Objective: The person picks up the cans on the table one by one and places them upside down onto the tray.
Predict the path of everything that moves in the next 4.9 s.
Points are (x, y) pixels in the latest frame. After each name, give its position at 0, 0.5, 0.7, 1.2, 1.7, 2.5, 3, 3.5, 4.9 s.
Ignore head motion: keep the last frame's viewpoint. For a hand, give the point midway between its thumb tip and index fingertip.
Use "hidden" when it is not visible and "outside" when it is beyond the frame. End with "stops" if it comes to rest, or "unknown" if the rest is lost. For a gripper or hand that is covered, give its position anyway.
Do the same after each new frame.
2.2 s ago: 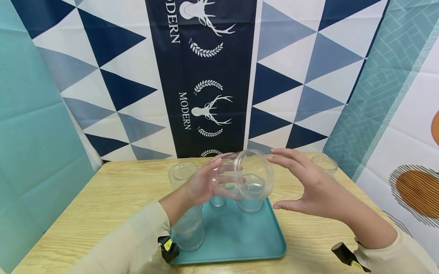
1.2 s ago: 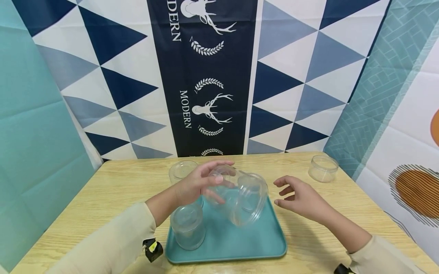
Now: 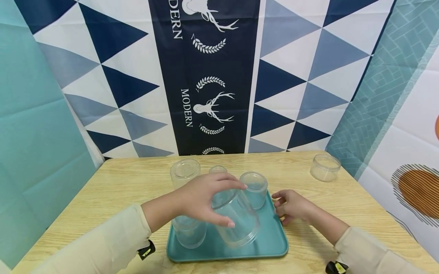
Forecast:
left hand: (248, 205) (247, 216) (247, 219) (248, 222) (248, 223) (260, 219) (270, 213) (284, 209) (312, 190)
right hand: (282, 206) (282, 208) (282, 207) (282, 208) (282, 208) (283, 204) (286, 198) (297, 190) (319, 172)

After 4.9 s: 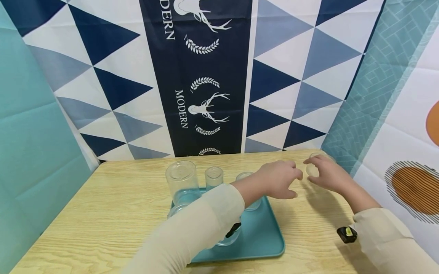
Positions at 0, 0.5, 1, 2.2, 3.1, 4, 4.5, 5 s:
short clear plastic jar: (319, 167) (319, 167) (319, 165) (319, 172) (318, 171) (312, 167) (304, 173) (289, 178)
left hand: (306, 189) (306, 184) (313, 188) (307, 173) (307, 174) (292, 164) (284, 165) (275, 160)
right hand: (313, 171) (319, 162) (318, 160) (323, 166) (325, 168) (320, 167) (313, 171) (300, 181)

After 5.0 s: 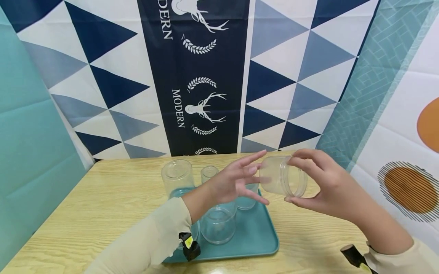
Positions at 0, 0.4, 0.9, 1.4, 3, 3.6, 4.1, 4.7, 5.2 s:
short clear plastic jar: (283, 176) (264, 186) (256, 188) (250, 187) (257, 204) (263, 215) (264, 225) (260, 228) (260, 227)
left hand: (271, 159) (263, 168) (255, 172) (250, 171) (265, 197) (276, 217) (278, 229) (272, 234) (271, 236)
right hand: (294, 179) (276, 192) (267, 196) (274, 191) (272, 201) unknown

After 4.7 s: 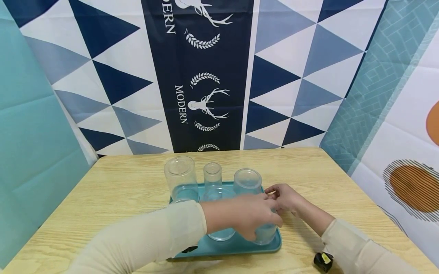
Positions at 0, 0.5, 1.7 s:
left hand: (275, 232) (274, 233) (260, 235)
right hand: (275, 200) (276, 200) (283, 198)

